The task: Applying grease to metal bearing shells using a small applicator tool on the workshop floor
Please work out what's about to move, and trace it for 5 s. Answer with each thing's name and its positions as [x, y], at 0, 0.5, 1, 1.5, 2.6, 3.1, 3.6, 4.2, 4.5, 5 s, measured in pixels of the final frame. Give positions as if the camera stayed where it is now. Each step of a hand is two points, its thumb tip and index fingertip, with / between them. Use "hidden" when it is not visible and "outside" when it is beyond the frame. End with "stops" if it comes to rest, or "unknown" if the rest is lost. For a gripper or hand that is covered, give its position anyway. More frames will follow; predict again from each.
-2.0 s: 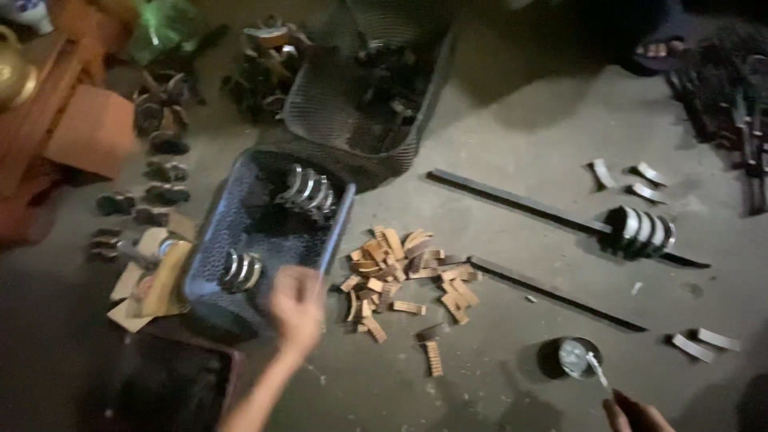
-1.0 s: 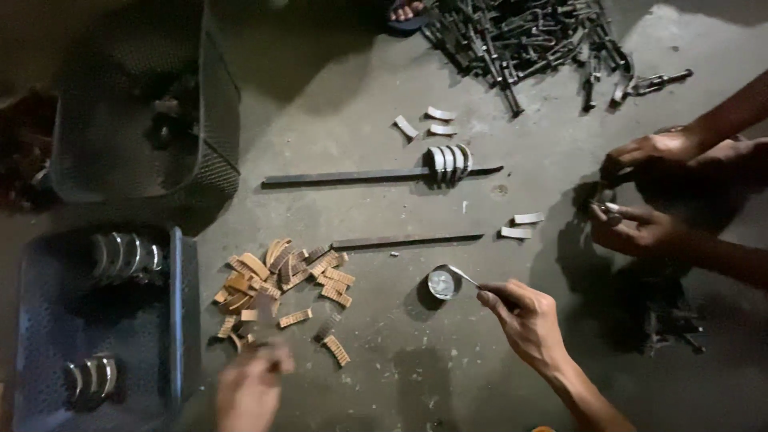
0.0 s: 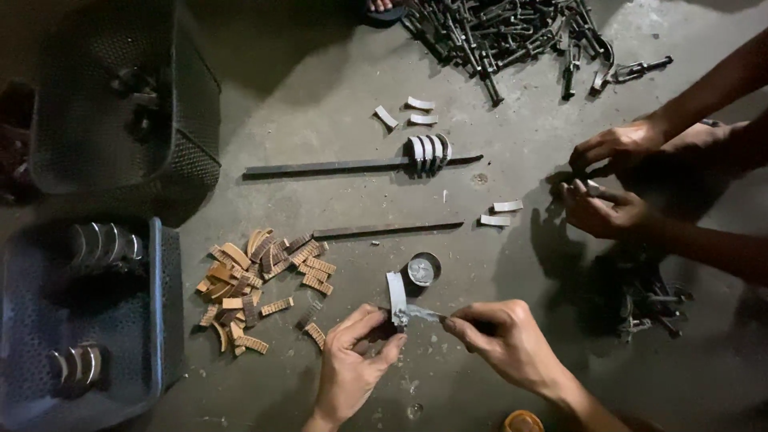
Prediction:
small metal applicator spatula: [439, 318] [433, 321] [442, 313] [485, 276] [449, 261] [449, 275] [444, 269] [434, 322] [436, 316] [428, 310]
curved metal bearing shell: [396, 299] [404, 308] [414, 329] [391, 245] [401, 149] stops
curved metal bearing shell: hidden hidden hidden hidden hidden [79, 290] [253, 349] [411, 296] [406, 298] [411, 304]
left hand: [404, 343]/[403, 329] [406, 352]/[406, 329] [401, 368]/[406, 344] [385, 273]/[388, 265] [93, 333]/[88, 336] [83, 299]/[76, 297] [241, 349]/[247, 336] [418, 341]/[416, 324] [415, 344]/[411, 327] [413, 346]/[416, 327]
right hand: [449, 330]/[447, 332] [443, 331]/[442, 332] [449, 320]/[451, 333] [493, 287]/[481, 295] [457, 273]/[458, 279] [455, 290]/[460, 283] [448, 283]/[444, 284] [442, 329]/[440, 340] [444, 325]/[442, 330] [438, 320]/[435, 303]

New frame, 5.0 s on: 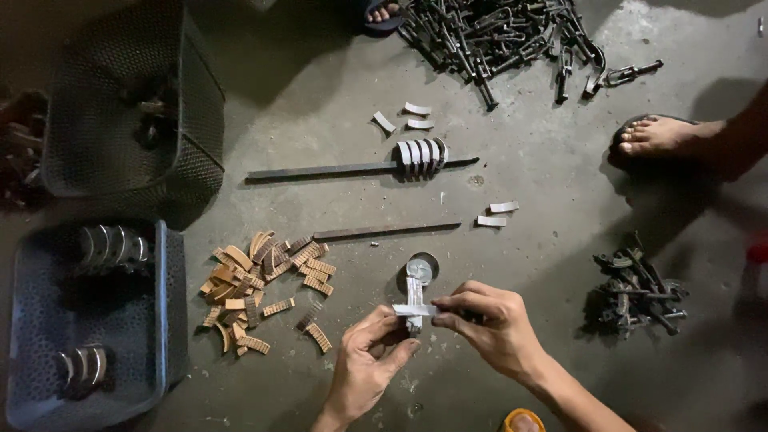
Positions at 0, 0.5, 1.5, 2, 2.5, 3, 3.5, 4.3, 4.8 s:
small metal applicator spatula: [431, 311] [449, 307] [433, 325] [435, 321] [450, 315] [430, 331] [432, 330] [448, 311] [472, 297]
curved metal bearing shell: [414, 305] [406, 306] [401, 305] [406, 310] [419, 334] [409, 311] [402, 308] [419, 329] [380, 178]
left hand: [415, 346]/[418, 328] [409, 347]/[413, 334] [413, 346]/[410, 333] [413, 350]/[413, 334] [407, 368]/[413, 346] [415, 352]/[418, 334] [409, 348]/[407, 337] [408, 369]/[415, 347] [378, 203]/[376, 196]
right hand: [440, 321]/[437, 305] [459, 318]/[455, 322] [446, 335]/[444, 335] [450, 329]/[449, 328] [458, 320]/[460, 334] [442, 339]/[438, 345] [443, 340]/[446, 341] [458, 312]/[460, 329] [481, 307]/[470, 319]

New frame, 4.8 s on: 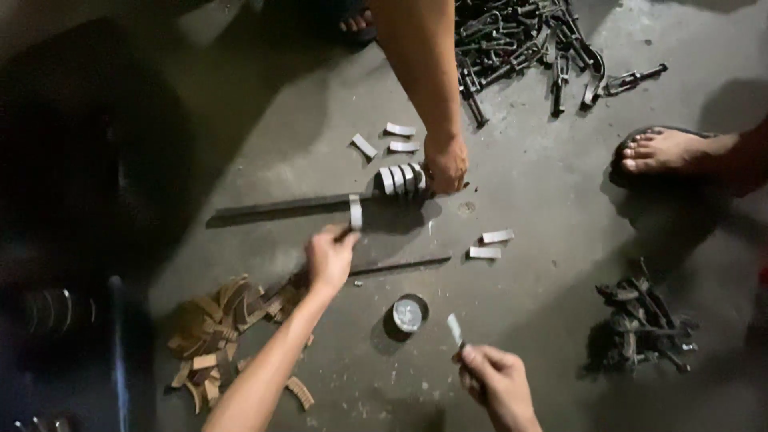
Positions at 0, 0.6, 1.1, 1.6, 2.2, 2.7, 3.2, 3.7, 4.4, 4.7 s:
small metal applicator spatula: [460, 341] [456, 326] [431, 323] [423, 334] [435, 324] [445, 322] [399, 360] [405, 359] [417, 334] [406, 322]
curved metal bearing shell: [355, 212] [375, 184] stops
tan curved lining strip: hidden hidden hidden hidden hidden [218, 359] [364, 340] [375, 334] [382, 371] [390, 362]
left hand: [355, 239]/[353, 230] [366, 250]/[364, 251] [410, 336]/[397, 285] [404, 340]/[402, 289] [199, 376]/[191, 357] [212, 383]/[199, 367] [361, 369]/[344, 364] [376, 366]/[359, 365] [369, 367]/[374, 342] [381, 378]/[368, 342]
right hand: [469, 353]/[458, 366] [463, 335]/[458, 350] [444, 324]/[448, 334] [433, 337]/[440, 352] [446, 341]/[450, 336] [452, 338]/[455, 325] [411, 369]/[402, 377] [413, 370]/[408, 368] [422, 359]/[415, 343] [409, 352]/[403, 335]

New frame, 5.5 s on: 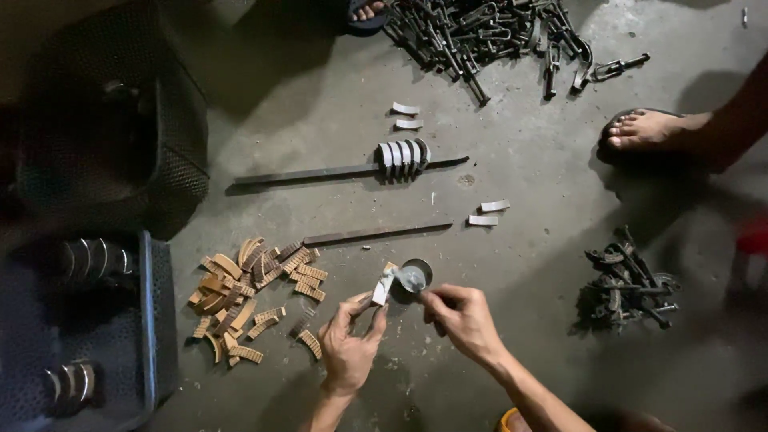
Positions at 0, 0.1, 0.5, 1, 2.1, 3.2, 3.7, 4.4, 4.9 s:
small metal applicator spatula: [416, 292] [425, 288] [422, 284] [430, 304] [427, 297] [401, 300] [407, 293] [401, 280] [415, 260]
tan curved lining strip: [384, 284] [384, 282] [395, 288] [454, 185] [490, 194] stops
tan curved lining strip: hidden hidden hidden hidden hidden [383, 285] [386, 288] [394, 327] [402, 300]
left hand: [385, 311]/[371, 302] [384, 311]/[369, 303] [391, 315]/[375, 313] [438, 204]/[439, 195] [206, 278]/[217, 262] [382, 313]/[366, 308] [387, 316]/[371, 313] [389, 313]/[401, 290] [393, 323]/[389, 308]
right hand: [423, 300]/[417, 307] [429, 300]/[422, 296] [429, 297]/[426, 290] [436, 314]/[435, 303] [437, 309]/[441, 304] [413, 312]/[406, 321] [417, 307]/[412, 302] [414, 305]/[404, 291] [423, 286]/[415, 279]

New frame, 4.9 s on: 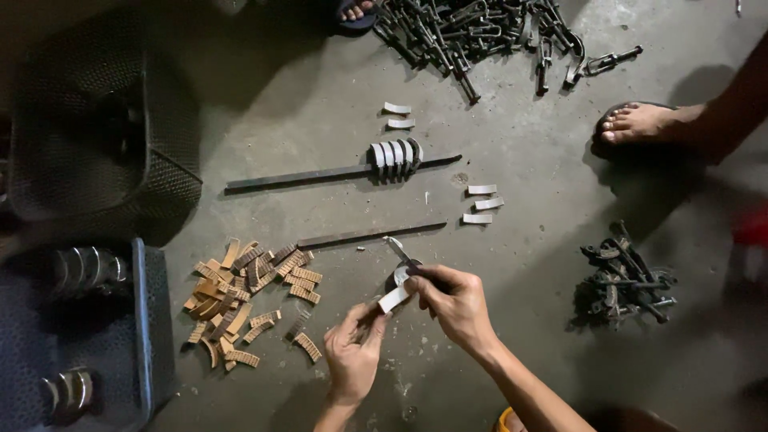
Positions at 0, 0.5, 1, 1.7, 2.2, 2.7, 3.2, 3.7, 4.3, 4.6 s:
small metal applicator spatula: [407, 258] [403, 305] [411, 298] [459, 299] [459, 284] [436, 296] [429, 293] [409, 294] [398, 302] [407, 283]
tan curved lining strip: [395, 298] [384, 287] [385, 298] [360, 124] [371, 127] stops
tan curved lining strip: hidden hidden hidden hidden hidden hidden [226, 261] [356, 281] [380, 284] [383, 289]
left hand: [386, 320]/[382, 306] [383, 317]/[371, 309] [381, 324]/[367, 318] [351, 135]/[347, 127] [296, 165]/[297, 162] [233, 266]/[224, 256] [207, 265]/[200, 254] [352, 310]/[341, 302] [383, 314]/[368, 312] [383, 321]/[366, 320]
right hand: [414, 284]/[406, 277] [414, 313]/[408, 321] [422, 313]/[419, 313] [472, 313]/[468, 314] [471, 297]/[466, 296] [450, 311]/[446, 308] [442, 310]/[439, 309] [418, 304]/[412, 317] [412, 318]/[407, 316] [419, 294]/[414, 290]

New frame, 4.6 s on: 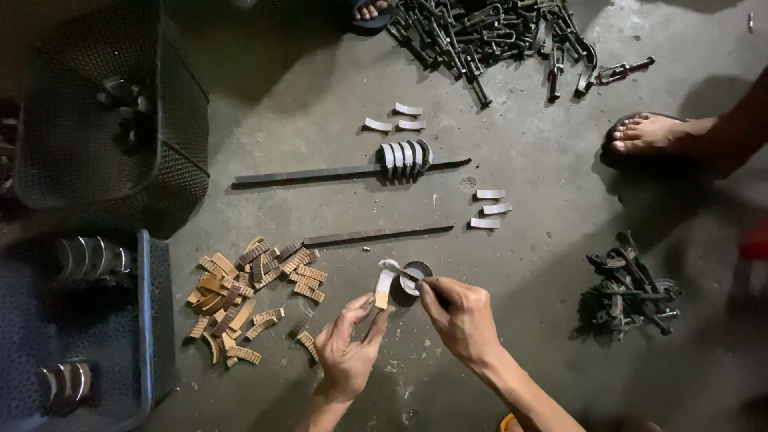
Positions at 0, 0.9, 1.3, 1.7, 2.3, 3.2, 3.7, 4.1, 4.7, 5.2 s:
small metal applicator spatula: [410, 277] [411, 256] [407, 295] [418, 295] [456, 270] [464, 306] [431, 314] [424, 314] [420, 310] [398, 319]
tan curved lining strip: [384, 284] [400, 297] [384, 284] [381, 286] [364, 271] [373, 114] stops
tan curved lining strip: hidden hidden hidden hidden hidden hidden hidden [248, 274] [340, 307] [375, 310]
left hand: [385, 315]/[369, 313] [395, 324]/[378, 292] [382, 311]/[369, 299] [378, 312]/[365, 308] [355, 292]/[347, 280] [314, 132]/[309, 126] [240, 261]/[241, 248] [248, 279]/[240, 267] [330, 331]/[325, 318] [375, 340]/[360, 332]
right hand: [422, 289]/[418, 285] [416, 280]/[410, 277] [418, 306]/[410, 313] [422, 311]/[418, 310] [463, 285]/[460, 295] [477, 319]/[471, 325] [444, 329]/[441, 329] [436, 330]/[432, 334] [432, 331]/[426, 326] [409, 329]/[403, 341]

